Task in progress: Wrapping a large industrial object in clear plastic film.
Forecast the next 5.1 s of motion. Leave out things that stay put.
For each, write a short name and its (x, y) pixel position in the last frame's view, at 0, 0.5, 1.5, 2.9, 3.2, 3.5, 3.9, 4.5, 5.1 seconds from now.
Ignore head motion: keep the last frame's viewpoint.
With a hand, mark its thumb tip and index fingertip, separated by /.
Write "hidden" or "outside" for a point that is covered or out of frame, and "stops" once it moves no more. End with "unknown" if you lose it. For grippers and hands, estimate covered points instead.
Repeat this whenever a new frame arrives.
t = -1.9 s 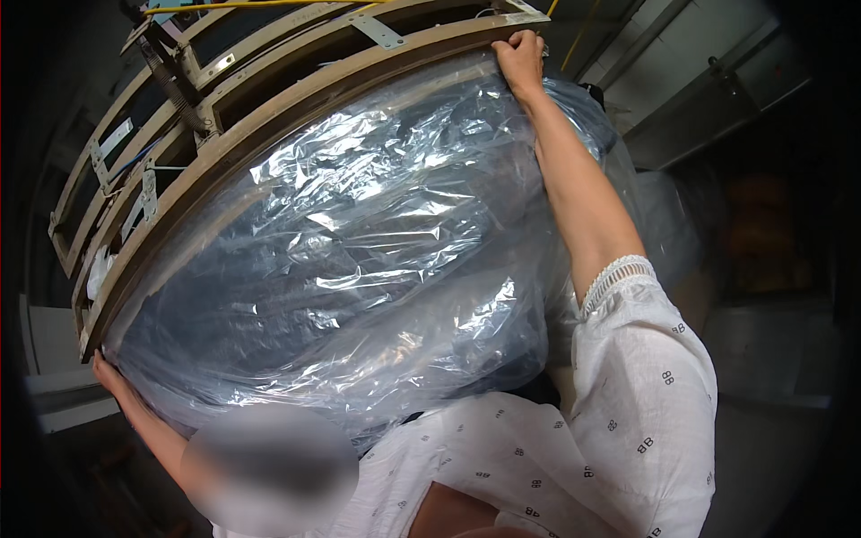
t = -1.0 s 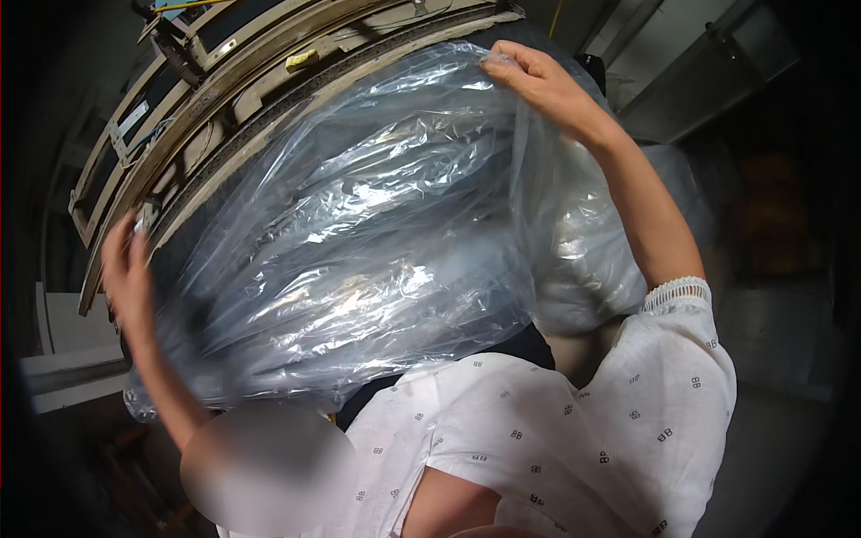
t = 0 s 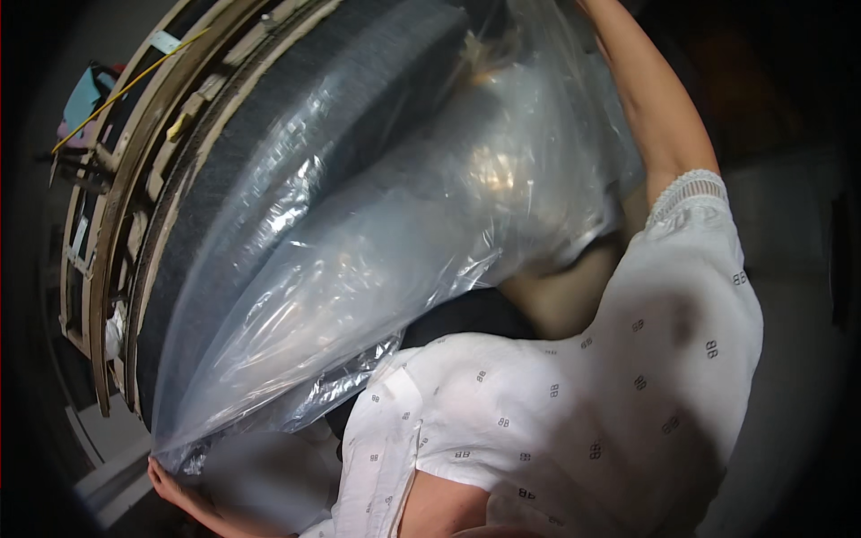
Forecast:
large clear plastic sheet: (383, 235) (320, 252) (265, 325) (382, 185) (336, 161) (327, 243) (343, 245) (297, 256) (288, 283)
left hand: (148, 457)/(150, 453) (168, 447)/(170, 444) (141, 364)/(140, 362) unknown
right hand: outside (372, 19)/(381, 5) (175, 315)/(171, 315) (425, 105)/(421, 105) (468, 13)/(449, 10) (465, 130)/(476, 136) (403, 66)/(427, 58) (324, 45)/(331, 39) (302, 59)/(306, 49)

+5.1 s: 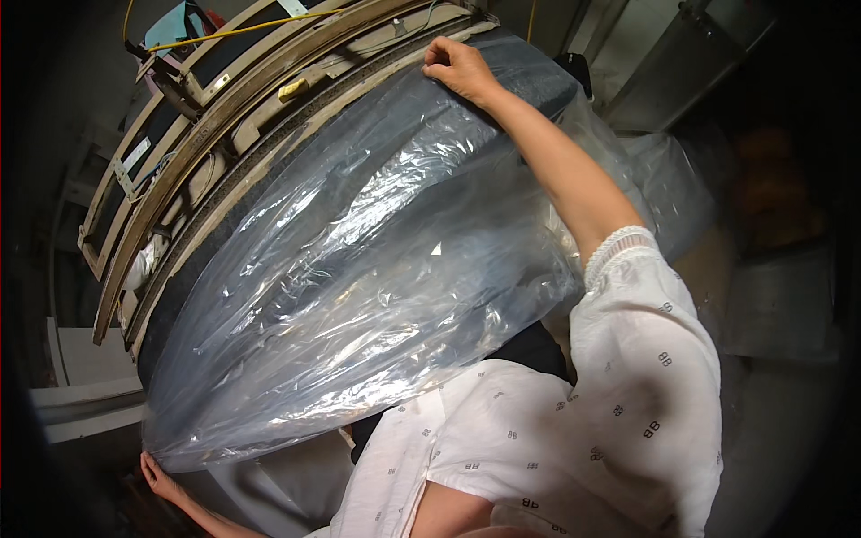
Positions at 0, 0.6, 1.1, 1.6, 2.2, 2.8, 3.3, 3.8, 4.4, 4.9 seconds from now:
large clear plastic sheet: (357, 276) (366, 288) (350, 246) (351, 234) (351, 234) (359, 275) (388, 276) (501, 225) (484, 245) (444, 269)
long wooden heat sealer press bar: (215, 118) (215, 118) (215, 118) (215, 118) (229, 128) (275, 71) stops
left hand: (144, 455)/(142, 449) (172, 472)/(169, 467) (131, 358)/(131, 355) (129, 328)/(130, 331) (123, 349)/(126, 348) (134, 463)/(133, 459) (160, 336)/(153, 325) (417, 116)/(441, 99) (321, 135)/(323, 117) (194, 212)/(178, 191)
right hand: (427, 72)/(432, 64) (415, 69)/(418, 62) (453, 32)/(458, 34) (452, 26)/(467, 21) (460, 10)/(473, 18) (407, 99)/(411, 98) (419, 128)/(414, 106) (446, 153)/(428, 120) (445, 135)/(454, 119) (502, 189)/(504, 182)

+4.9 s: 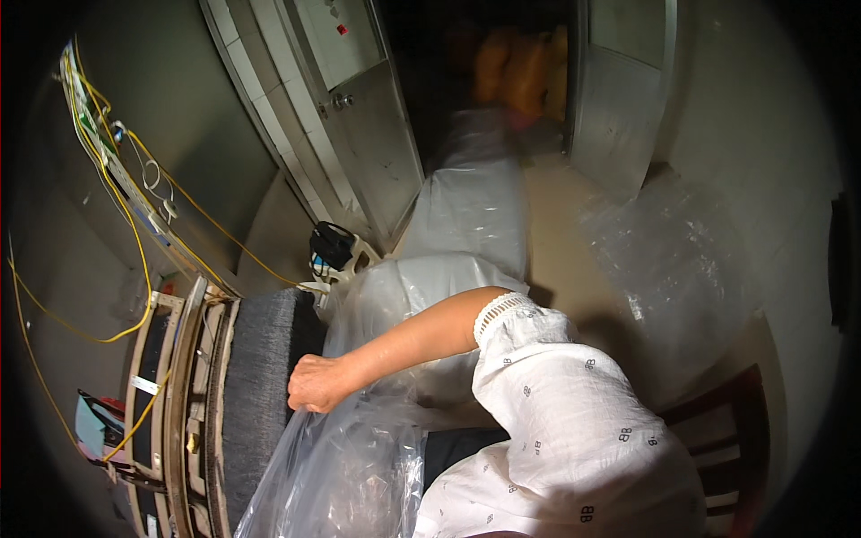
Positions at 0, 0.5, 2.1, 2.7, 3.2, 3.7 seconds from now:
large clear plastic sheet: (343, 471) (331, 469) outside outside outside (301, 486)
left hand: outside/(189, 535) outside outside unknown
right hand: (314, 406)/(311, 401) (334, 263)/(336, 261) (209, 338)/(205, 332) outside (331, 404)/(318, 406) (236, 259)/(230, 246)

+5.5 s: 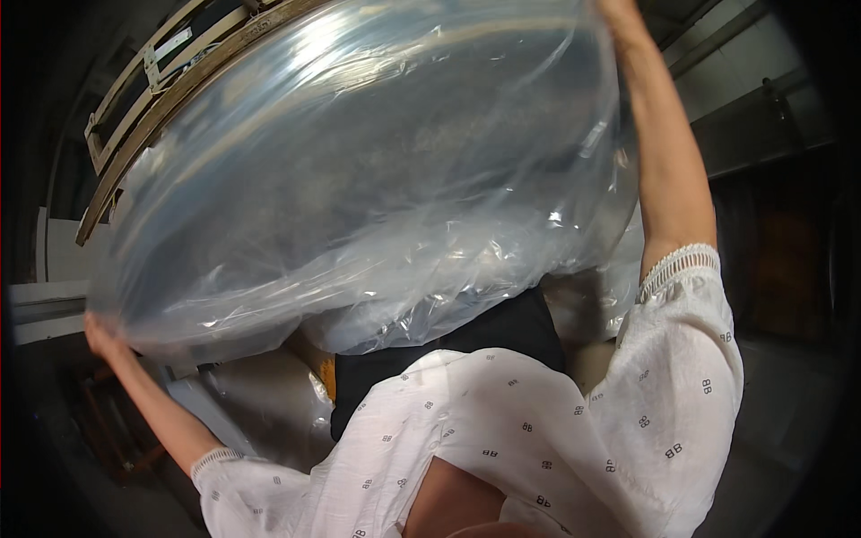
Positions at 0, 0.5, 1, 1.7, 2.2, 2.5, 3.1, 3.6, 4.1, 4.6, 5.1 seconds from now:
large clear plastic sheet: (377, 188) (375, 189) (367, 190) (396, 197) (446, 201) (429, 216) (389, 228) (389, 234) (374, 235) (409, 214) (421, 218)
long wooden heat sealer press bar: (222, 56) (222, 56) (278, 72) (265, 30) stops
left hand: (87, 315)/(91, 311) (108, 255)/(108, 253) (98, 280)/(106, 273) (105, 262)/(96, 254) (379, 83)/(368, 79) (316, 107)/(317, 95) (368, 128)/(361, 123) (209, 205)/(204, 214) (217, 185)/(211, 190) (209, 197)/(208, 203) (205, 195)/(204, 203)
right hand: outside (549, 9)/(555, 8) outside/(573, 6) (619, 67)/(604, 72) (570, 78)/(569, 57) (562, 76)/(566, 50) (563, 82)/(570, 54) (528, 84)/(531, 58) (495, 221)/(500, 202) (638, 116)/(620, 104) (580, 163)/(572, 147)

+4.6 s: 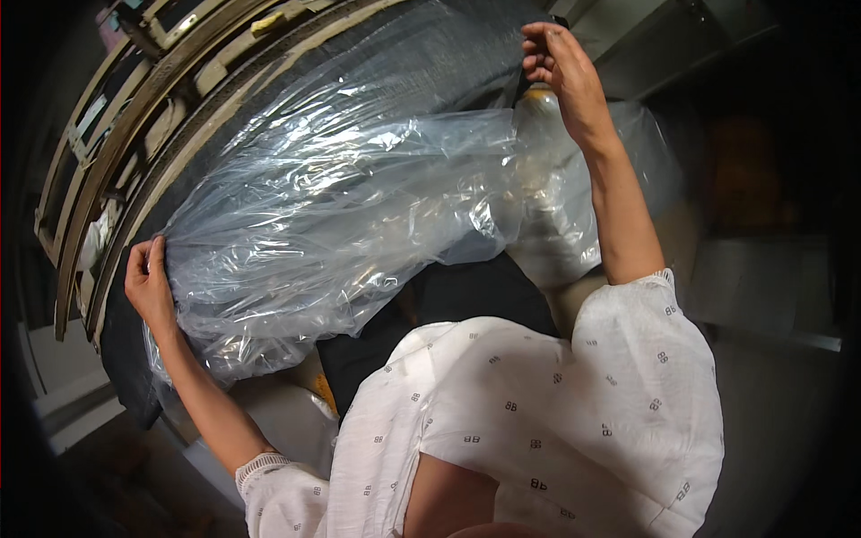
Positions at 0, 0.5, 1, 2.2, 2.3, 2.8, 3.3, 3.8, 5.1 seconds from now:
large clear plastic sheet: (350, 202) (350, 206) (350, 184) (325, 170) (304, 186) (302, 172) (308, 175) (309, 183) (308, 280)
long wooden heat sealer press bar: (175, 65) (175, 65) (175, 65) (175, 65) (175, 65) (175, 65) (198, 89) (171, 59) (171, 59)
left hand: (156, 240)/(157, 246) (152, 238)/(153, 247) (161, 246)/(157, 255) (103, 358)/(107, 341) (99, 308)/(102, 297) (107, 236)/(108, 240) (103, 255)/(110, 267) (107, 322)/(109, 322) (334, 274)/(311, 194)
right hand: (549, 43)/(529, 37) (500, 101)/(489, 89) (506, 72)/(515, 71) outside outside outside outside (407, 5)/(409, 3) (443, 269)/(432, 234)

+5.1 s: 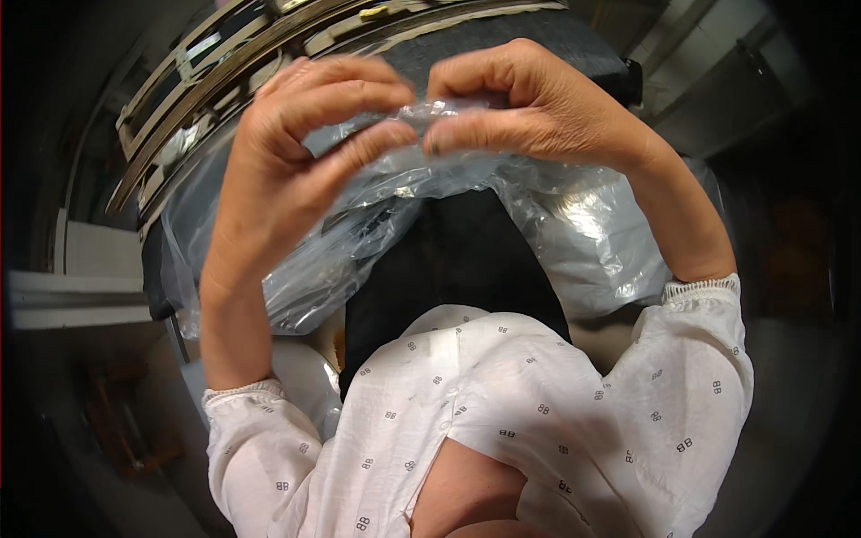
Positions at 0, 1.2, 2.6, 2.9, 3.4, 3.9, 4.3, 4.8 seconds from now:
large clear plastic sheet: (357, 202) (389, 162) (459, 119) (464, 93) stops
large clear plastic sheet: hidden (611, 203) (650, 226) (678, 237) (622, 228) (351, 228) (350, 274) (339, 233)
left hand: (371, 124)/(373, 78) (126, 286)/(124, 288) (358, 61)/(349, 70) (602, 214)/(609, 165) (507, 177)/(528, 167) (158, 146)/(147, 145) (230, 347)/(228, 337) (207, 162)/(209, 167)
right hand: (446, 148)/(451, 143) (565, 24)/(585, 23) (706, 263)/(705, 258) (645, 212)/(643, 205) (710, 204)/(713, 189) (295, 449)/(259, 406) (312, 213)/(282, 178) (322, 205)/(291, 172)

